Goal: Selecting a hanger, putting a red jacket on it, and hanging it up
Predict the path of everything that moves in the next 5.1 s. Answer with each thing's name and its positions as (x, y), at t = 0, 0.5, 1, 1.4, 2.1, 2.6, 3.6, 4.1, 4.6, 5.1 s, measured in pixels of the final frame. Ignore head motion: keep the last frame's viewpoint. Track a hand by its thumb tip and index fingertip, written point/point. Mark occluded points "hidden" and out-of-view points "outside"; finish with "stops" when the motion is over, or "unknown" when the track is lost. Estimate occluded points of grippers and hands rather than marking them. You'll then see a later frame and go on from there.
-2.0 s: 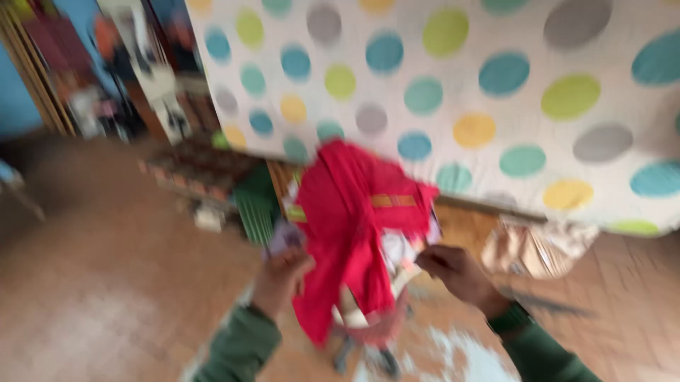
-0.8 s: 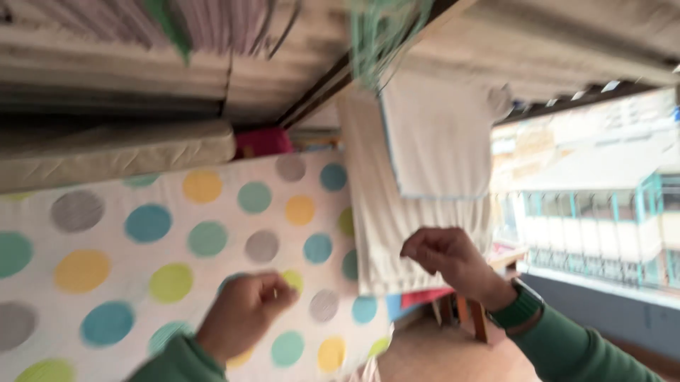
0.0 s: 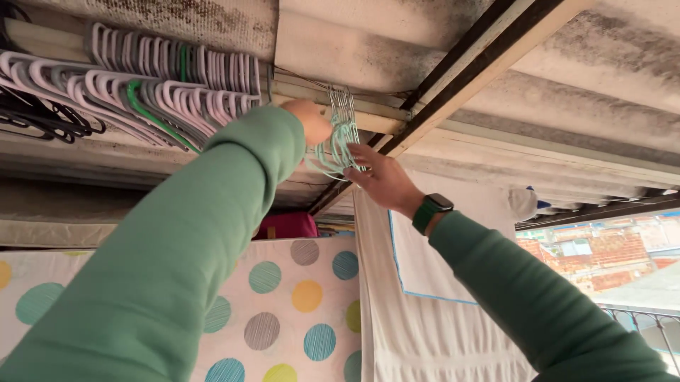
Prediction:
bunch of mint green wire hangers: (331, 146) (342, 146) (339, 143) (331, 148) (335, 138) (324, 139) (277, 170) (261, 246) (182, 371) outside
left hand: (324, 129)/(310, 137) (327, 146)/(312, 154) (337, 132)/(329, 152) (310, 143)/(322, 112) (304, 117)/(298, 132) (291, 113)/(276, 126) (242, 181)/(222, 182) (213, 243)/(191, 256) (132, 349)/(102, 369) outside
right hand: (347, 172)/(348, 147) (364, 180)/(363, 162) (347, 164)/(349, 154) (364, 160)/(357, 154) (376, 160)/(369, 158) (377, 164)/(370, 160) (365, 164)/(368, 160) (355, 184)/(363, 169) (369, 230)/(383, 200) outside

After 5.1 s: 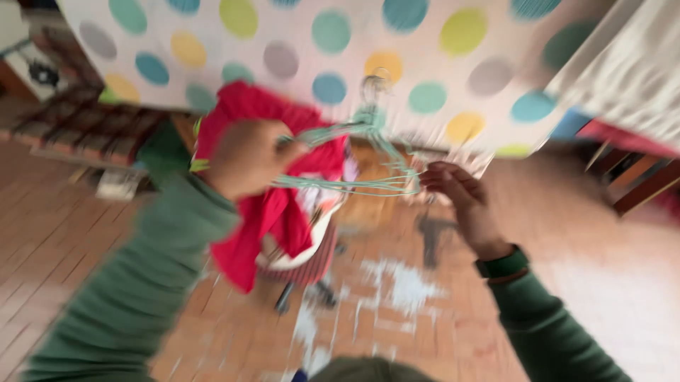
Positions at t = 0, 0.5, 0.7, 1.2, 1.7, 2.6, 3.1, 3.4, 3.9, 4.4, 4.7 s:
bunch of mint green wire hangers: (351, 159) (359, 278) (363, 286) (399, 257) (414, 231) (423, 215) (425, 214) (416, 206) (418, 210) stops
left hand: (302, 146)/(283, 152) (343, 303)/(342, 299) (345, 246)/(341, 241) (391, 220)/(387, 219) (405, 195)/(400, 196) (410, 171)/(411, 178) (419, 159)/(421, 164) (416, 159)/(417, 167) (426, 167)/(426, 170) (417, 178)/(421, 174) (422, 168)/(422, 162)
right hand: (444, 173)/(430, 168) (361, 245)/(354, 251) (363, 253)/(355, 258) (395, 224)/(383, 235) (405, 202)/(399, 216) (429, 192)/(422, 200) (432, 194)/(426, 201) (440, 191)/(437, 203) (421, 188)/(414, 198) (436, 186)/(431, 195) (421, 194)/(416, 203)

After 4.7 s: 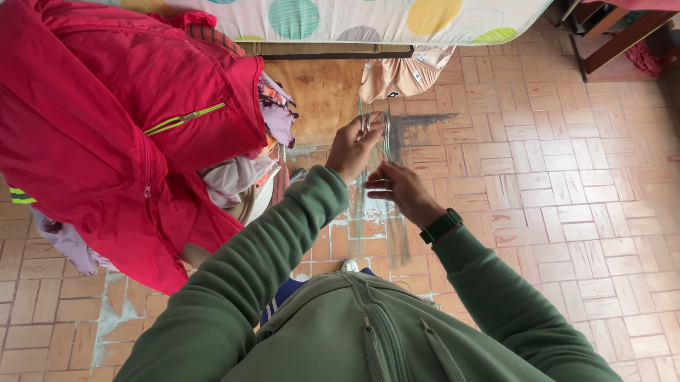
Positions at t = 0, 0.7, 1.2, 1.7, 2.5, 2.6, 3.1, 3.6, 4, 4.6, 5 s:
bunch of mint green wire hangers: (380, 191) (380, 199) (381, 192) (379, 191) (380, 195) (380, 195) (376, 189) (380, 189) (374, 194) (378, 199) (382, 207)
left hand: (381, 128)/(381, 113) (374, 147)/(377, 141) (377, 144)/(368, 137) (370, 136)/(369, 134) (379, 136)/(379, 137) (375, 147)/(368, 132) (362, 177)/(360, 181) (355, 178)/(353, 178) (362, 164)/(363, 167) (374, 178)/(366, 174) (384, 146)/(380, 145)
right hand: (383, 160)/(379, 176) (374, 170)/(373, 174) (372, 163)/(373, 168) (377, 163)/(375, 168) (370, 164)/(366, 168) (372, 161)/(368, 164) (371, 160)/(370, 163) (381, 159)/(377, 163) (378, 163)/(375, 166) (374, 168)/(367, 172) (371, 183)/(365, 181)

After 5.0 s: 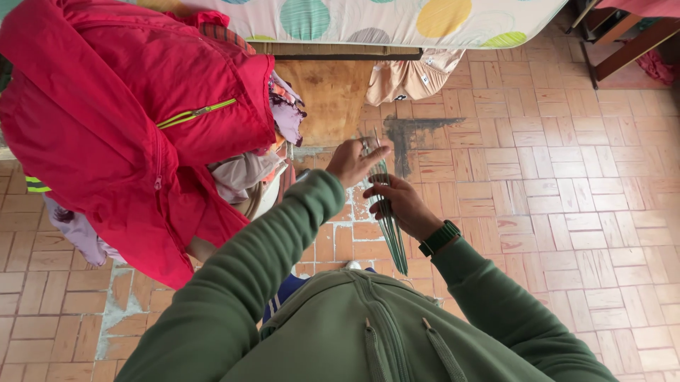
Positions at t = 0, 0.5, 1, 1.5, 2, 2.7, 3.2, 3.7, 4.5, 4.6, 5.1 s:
red jacket with yellow stripes: (136, 119) (136, 119) (136, 119) (136, 119) (136, 119) (136, 119) outside (20, 184) outside outside outside
bunch of mint green wire hangers: (387, 207) (370, 216) (334, 204) (323, 200) (324, 197) (317, 196) stops
left hand: (390, 146)/(386, 146) (351, 160)/(357, 171) (258, 175)/(263, 169) (277, 178)/(274, 169) (289, 203)/(286, 213) (75, 212)/(64, 213) outside/(5, 185) (46, 205)/(46, 183) outside/(155, 379) outside outside
right hand: (376, 183)/(370, 181) (367, 214)/(368, 224) (331, 195)/(339, 206) (317, 191)/(322, 200) (318, 196)/(326, 203) (310, 101)/(305, 97) (249, 130)/(242, 116) (195, 191)/(214, 182) (193, 283)/(180, 290) (162, 311)/(151, 327) outside/(116, 378)

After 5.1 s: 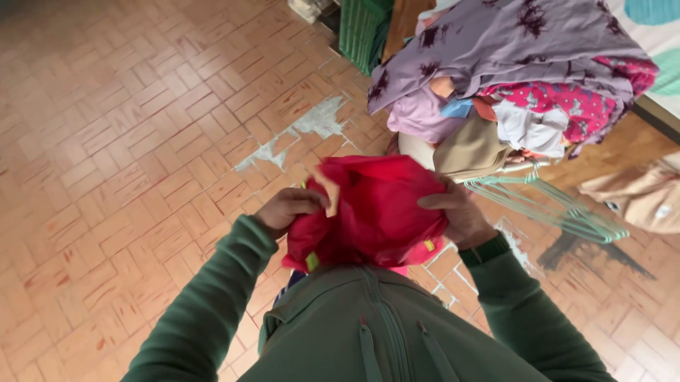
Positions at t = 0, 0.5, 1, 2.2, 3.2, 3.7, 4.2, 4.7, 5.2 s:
red jacket with yellow stripes: (367, 212) (364, 225) (377, 233) (337, 145) (336, 148) (332, 162) (372, 171) (402, 201) (407, 194)
left hand: (317, 214)/(326, 208) (392, 173)/(400, 163) (297, 182)/(292, 190) (191, 73)/(196, 73) (192, 69)/(204, 82) (220, 93)/(217, 94) (351, 144)/(370, 92) (406, 189)/(409, 187) (424, 178)/(420, 172)
right hand: (417, 207)/(410, 179) (380, 246)/(403, 218) (454, 227)/(478, 217) (487, 125)/(479, 137) (508, 136)/(499, 135) (418, 188)/(436, 138) (408, 168)/(404, 154) (474, 200)/(482, 175) (540, 201)/(543, 188)

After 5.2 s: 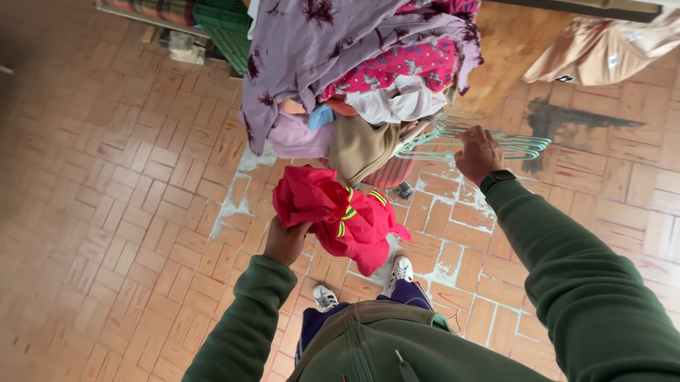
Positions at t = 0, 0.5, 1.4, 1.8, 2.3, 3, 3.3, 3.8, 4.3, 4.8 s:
red jacket with yellow stripes: (335, 214) (317, 209) (218, 236) (321, 229) (300, 222) (186, 294) (170, 297) (192, 234) (214, 245) (197, 286)
single mint green wire hanger: hidden (453, 151) (442, 254) (303, 273) (268, 233) (224, 236) (199, 217) (197, 191) (225, 187) (172, 220)
left hand: (316, 217)/(313, 210) (308, 216)/(303, 218) (209, 270)/(206, 252) (318, 250)/(317, 223) (301, 197)/(286, 158) (63, 261)/(79, 265) (72, 281)/(72, 280) (222, 249)/(219, 241) (275, 274)/(280, 272) (179, 227)/(157, 209)
right hand: (459, 153)/(457, 137) (452, 147)/(444, 137) (443, 228)/(432, 210) (336, 306)/(332, 230) (244, 242)/(261, 240) (195, 214)/(208, 228) (176, 195)/(178, 194) (167, 165)/(182, 170) (201, 162)/(216, 175) (145, 183)/(180, 209)

